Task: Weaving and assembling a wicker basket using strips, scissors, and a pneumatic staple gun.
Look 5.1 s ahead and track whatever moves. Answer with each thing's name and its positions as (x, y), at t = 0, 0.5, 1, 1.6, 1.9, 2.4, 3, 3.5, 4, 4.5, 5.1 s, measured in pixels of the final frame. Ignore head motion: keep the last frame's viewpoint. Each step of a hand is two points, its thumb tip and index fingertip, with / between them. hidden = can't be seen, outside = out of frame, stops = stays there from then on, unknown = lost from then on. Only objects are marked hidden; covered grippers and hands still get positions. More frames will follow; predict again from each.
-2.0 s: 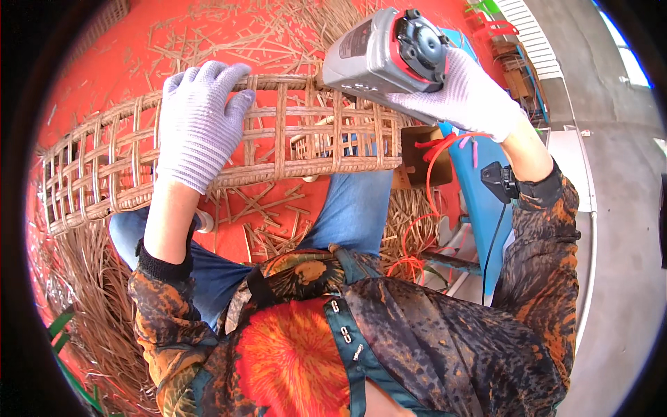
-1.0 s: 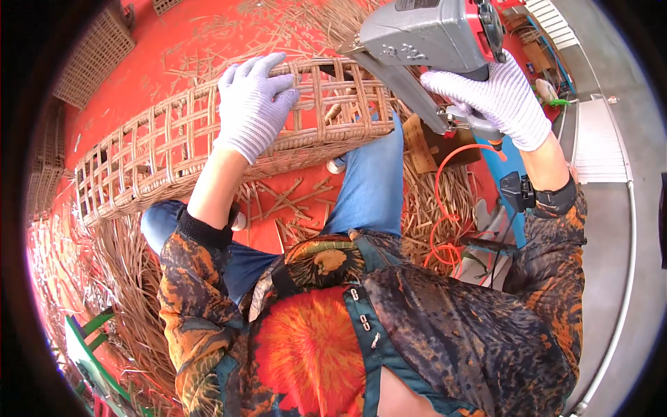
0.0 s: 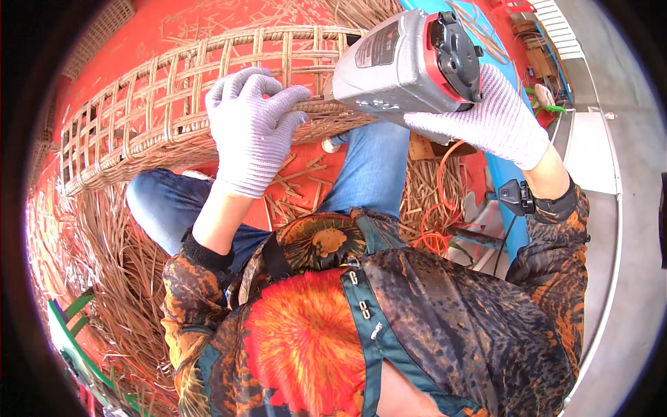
woven wicker basket: (203, 104) (187, 106) (183, 114) (186, 114) (188, 111) (194, 103) (232, 86) (230, 89) (233, 92) stops
gray pneumatic staple gun: (404, 68) (377, 66) (373, 67) (366, 64) (371, 61) (416, 21) outside outside outside outside outside
left hand: (298, 117)/(304, 94) (264, 121)/(267, 93) (273, 118)/(275, 99) (276, 117)/(277, 96) (282, 111)/(285, 91) (267, 108)/(274, 80) (148, 46)/(143, 38) (145, 48)/(151, 32) (151, 46)/(155, 35) stops
right hand: (412, 124)/(407, 85) (388, 126)/(384, 80) (388, 117)/(381, 78) (382, 116)/(372, 72) (388, 114)/(378, 65) (423, 77)/(417, 27) (256, 6)/outside (182, 1)/outside outside outside outside

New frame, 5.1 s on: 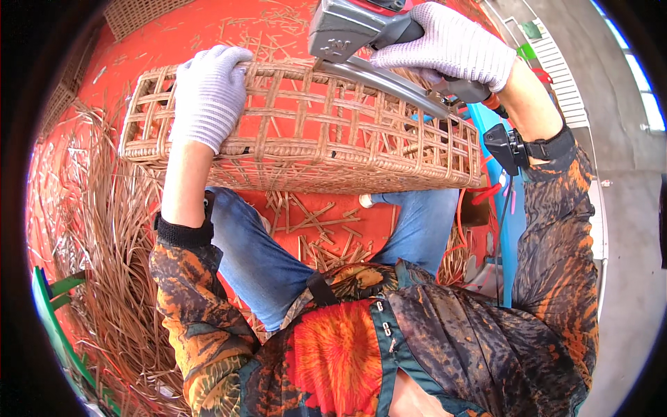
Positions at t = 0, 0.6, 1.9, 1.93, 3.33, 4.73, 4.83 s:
woven wicker basket: (300, 133) (300, 131) (301, 133) (301, 133) (285, 145) (289, 141) (290, 140)
gray pneumatic staple gun: (367, 36) (308, 25) (293, 26) (292, 25) (346, 91) (348, 97) (355, 97)
left hand: (239, 64)/(244, 56) (239, 66)/(243, 53) (238, 68)/(241, 54) (238, 66)/(241, 53) (267, 145)/(267, 119) (238, 144)/(237, 113) (240, 145)/(238, 112)
right hand: (372, 61)/(373, 46) (315, 48)/(323, 37) (298, 50)/(316, 45) (298, 50)/(316, 44) (358, 134)/(371, 99) (366, 125)/(367, 108) (369, 127)/(365, 113)

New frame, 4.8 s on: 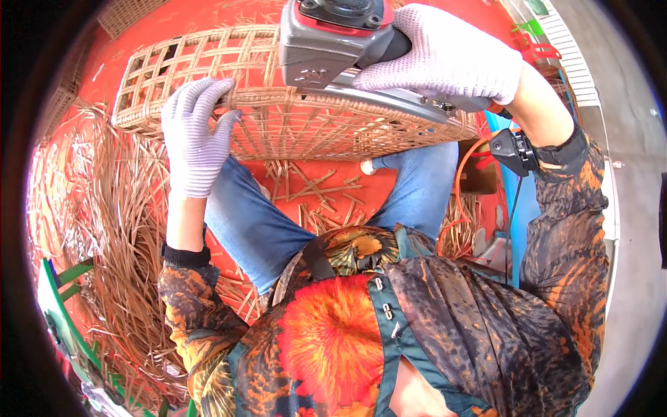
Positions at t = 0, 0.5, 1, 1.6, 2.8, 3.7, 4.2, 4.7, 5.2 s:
woven wicker basket: (283, 104) (273, 102) (275, 112) (274, 116) (283, 105) (304, 93) (296, 88) (239, 74) (142, 100)
gray pneumatic staple gun: (342, 50) (270, 53) (216, 68) (213, 88) (221, 130) (533, 185) (521, 227) (544, 241) (544, 241)
left hand: (232, 114)/(227, 81) (222, 112)/(214, 80) (238, 108)/(227, 82) (242, 116)/(225, 92) (240, 114)/(233, 82) (409, 127)/(437, 104) (379, 116)/(399, 104) unknown
right hand: (357, 79)/(357, 68) (366, 88)/(361, 52) (300, 79)/(304, 66) (288, 88)/(292, 63) (335, 60)/(324, 44) (522, 192)/(531, 194) (516, 227)/(527, 233) (376, 117)/(381, 114) (339, 59)/(324, 66)

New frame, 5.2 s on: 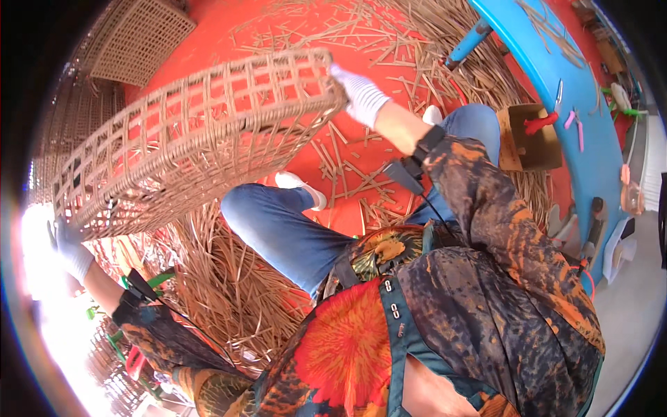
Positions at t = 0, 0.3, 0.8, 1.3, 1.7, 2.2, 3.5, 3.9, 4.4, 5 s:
woven wicker basket: (193, 141) (275, 105) (344, 88) (340, 86) (331, 96) (333, 84) (330, 100) (322, 100) (343, 95) (348, 95)
left hand: (72, 197)/(64, 195) (117, 164)/(109, 161) (185, 142)/(177, 133) (253, 111)/(238, 96) (338, 89)/(338, 64) (352, 95)/(356, 82) (274, 65)/(269, 58) (243, 73)/(246, 60) (212, 92)/(215, 84) (193, 101)/(198, 94)
right hand: (352, 60)/(344, 70) (421, 22)/(410, 23) (483, 31)/(478, 33) (412, 65)/(411, 42) (384, 69)/(386, 53) (400, 73)/(401, 62) (327, 46)/(322, 36) (333, 37)/(328, 34) (330, 40)/(326, 34) (459, 20)/(453, 18)

